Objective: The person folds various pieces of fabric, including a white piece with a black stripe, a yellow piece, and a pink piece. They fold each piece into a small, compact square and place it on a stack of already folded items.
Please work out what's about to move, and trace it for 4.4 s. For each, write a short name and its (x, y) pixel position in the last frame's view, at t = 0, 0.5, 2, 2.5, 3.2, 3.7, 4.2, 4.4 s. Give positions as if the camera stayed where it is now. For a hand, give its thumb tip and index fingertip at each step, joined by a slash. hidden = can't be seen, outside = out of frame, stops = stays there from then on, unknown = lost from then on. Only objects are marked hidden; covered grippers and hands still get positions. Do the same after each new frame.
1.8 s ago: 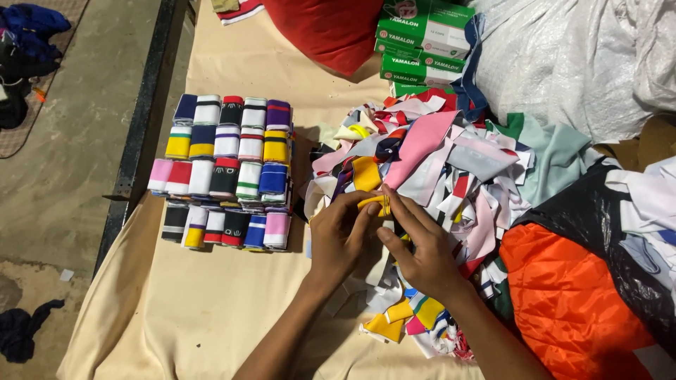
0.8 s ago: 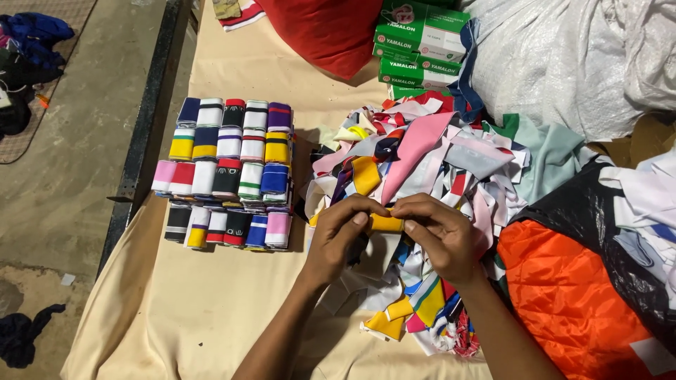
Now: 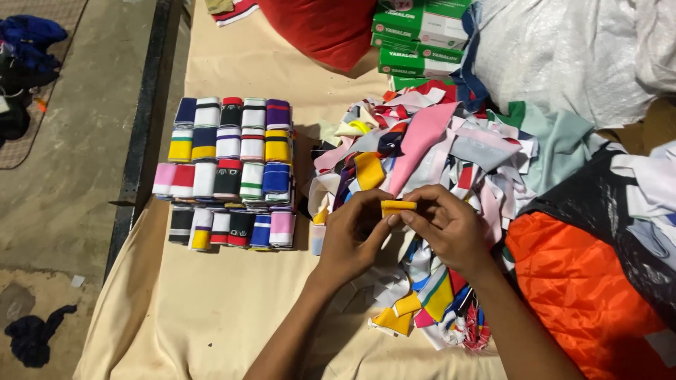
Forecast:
right hand: (406, 215)/(406, 198) (409, 214)/(404, 200) (405, 212)/(399, 198) (408, 209)/(403, 198) (406, 212)/(398, 184) (402, 215)/(401, 201) (419, 213)/(405, 194) (406, 209)/(403, 195)

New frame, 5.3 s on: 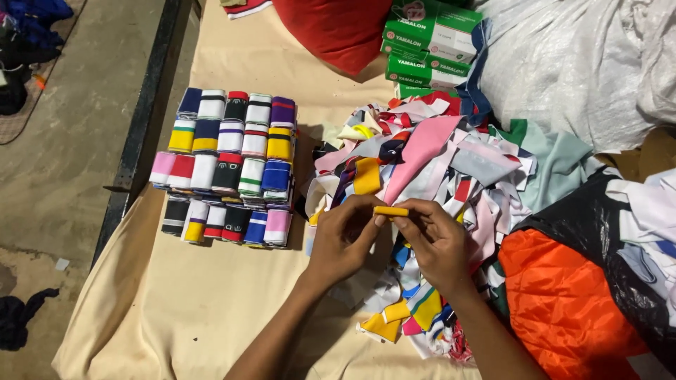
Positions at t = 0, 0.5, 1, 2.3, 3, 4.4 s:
left hand: (383, 216)/(386, 205) (365, 205)/(380, 192) (381, 209)/(380, 197) (387, 215)/(384, 197) (388, 220)/(389, 201) (388, 217)/(388, 203)

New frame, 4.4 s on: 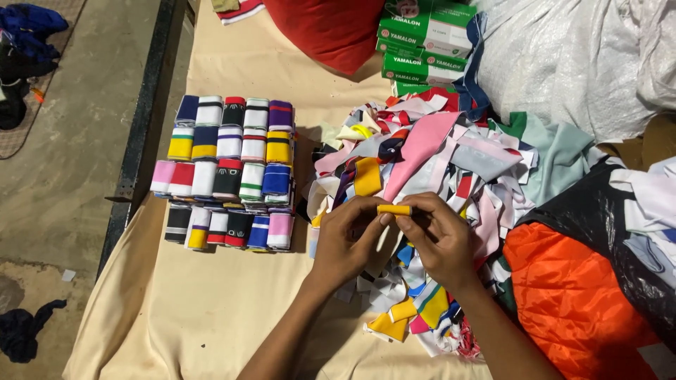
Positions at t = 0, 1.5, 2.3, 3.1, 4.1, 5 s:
right hand: (402, 217)/(401, 205) (404, 218)/(403, 204) (407, 222)/(400, 204) (404, 219)/(401, 204) (416, 221)/(402, 211) (407, 217)/(401, 200)

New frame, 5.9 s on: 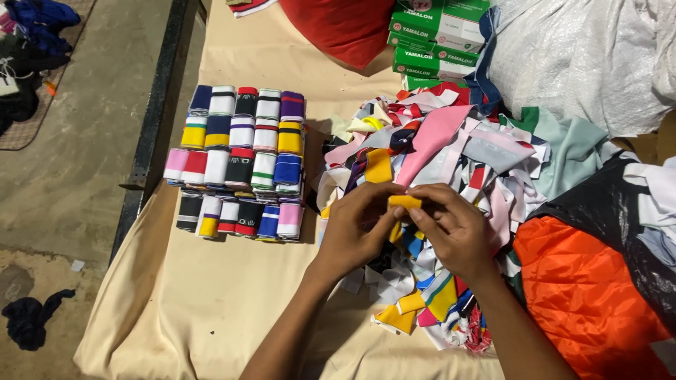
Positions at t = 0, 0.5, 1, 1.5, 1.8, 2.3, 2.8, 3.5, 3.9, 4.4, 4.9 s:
yellow fabric strip: (405, 203) (370, 244) (308, 243) (270, 219) stops
white fabric strip: hidden hidden hidden hidden hidden hidden hidden (423, 255) (438, 237) (449, 227) (425, 240)
left hand: (404, 210)/(402, 190) (366, 264)/(365, 215) (300, 269)/(296, 225) (268, 252)/(262, 230) (263, 245)/(263, 222) (277, 249)/(262, 214) (411, 253)/(422, 222) (411, 209)/(438, 199) (384, 218)/(417, 158) (389, 186)/(402, 175) (424, 247)/(428, 229)
right hand: (416, 214)/(412, 193) (387, 241)/(381, 195) (310, 239)/(302, 206) (272, 216)/(268, 211) (273, 222)/(264, 218) (380, 229)/(382, 207) (449, 257)/(449, 252) (414, 295)/(420, 295) (483, 268)/(476, 260) (516, 266)/(515, 257) (443, 275)/(449, 241)

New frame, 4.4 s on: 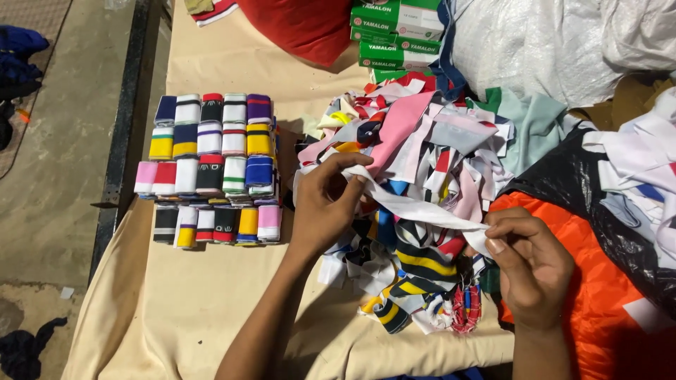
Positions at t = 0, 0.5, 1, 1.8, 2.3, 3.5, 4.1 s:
white fabric strip: (420, 210) (396, 224) (390, 228) (404, 228) (418, 250) (603, 178) outside
left hand: (360, 176)/(372, 163) (398, 232)/(402, 215) (396, 248)/(417, 191) (415, 263)/(389, 183) (416, 345)/(442, 300) (541, 192)/(537, 190) (510, 206)/(527, 192)
right hand: (492, 242)/(490, 234) (421, 259)/(424, 224) (418, 246)/(417, 238) (423, 256)/(417, 230) (452, 224)/(415, 204) (660, 206)/(659, 197) (626, 223)/(630, 205)

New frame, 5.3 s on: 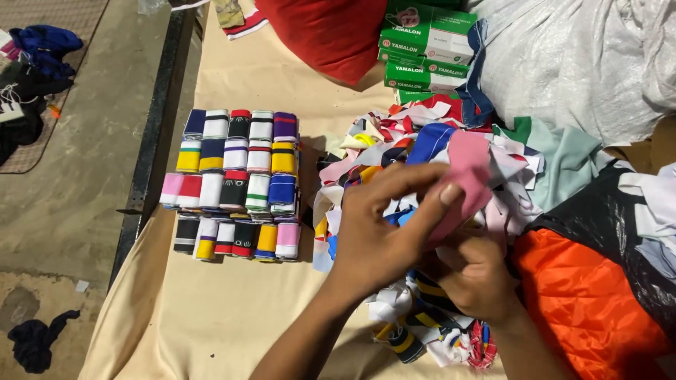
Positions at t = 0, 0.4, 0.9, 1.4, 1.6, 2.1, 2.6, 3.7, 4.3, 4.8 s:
pink fabric strip: (461, 185) (444, 196) (510, 180) (404, 192) (406, 203) (422, 246) (435, 235) (418, 226) (410, 226) (405, 226)
left hand: (448, 189)/(449, 170) (410, 194)/(426, 181) (393, 225)/(394, 216) (404, 194)/(378, 203) (410, 201)/(390, 200) (405, 200)/(413, 173) (413, 268)/(416, 253) (416, 218)/(413, 211) (408, 214)/(408, 210) (401, 213)/(404, 217)
right hand: (421, 257)/(432, 269) (451, 237)/(429, 258) (581, 159)/(541, 104) (411, 269)/(414, 254) (398, 290)/(408, 235) (434, 307)/(436, 309) (446, 249)/(443, 229) (418, 219)/(423, 204) (418, 217)/(414, 216) (414, 217)/(410, 219)

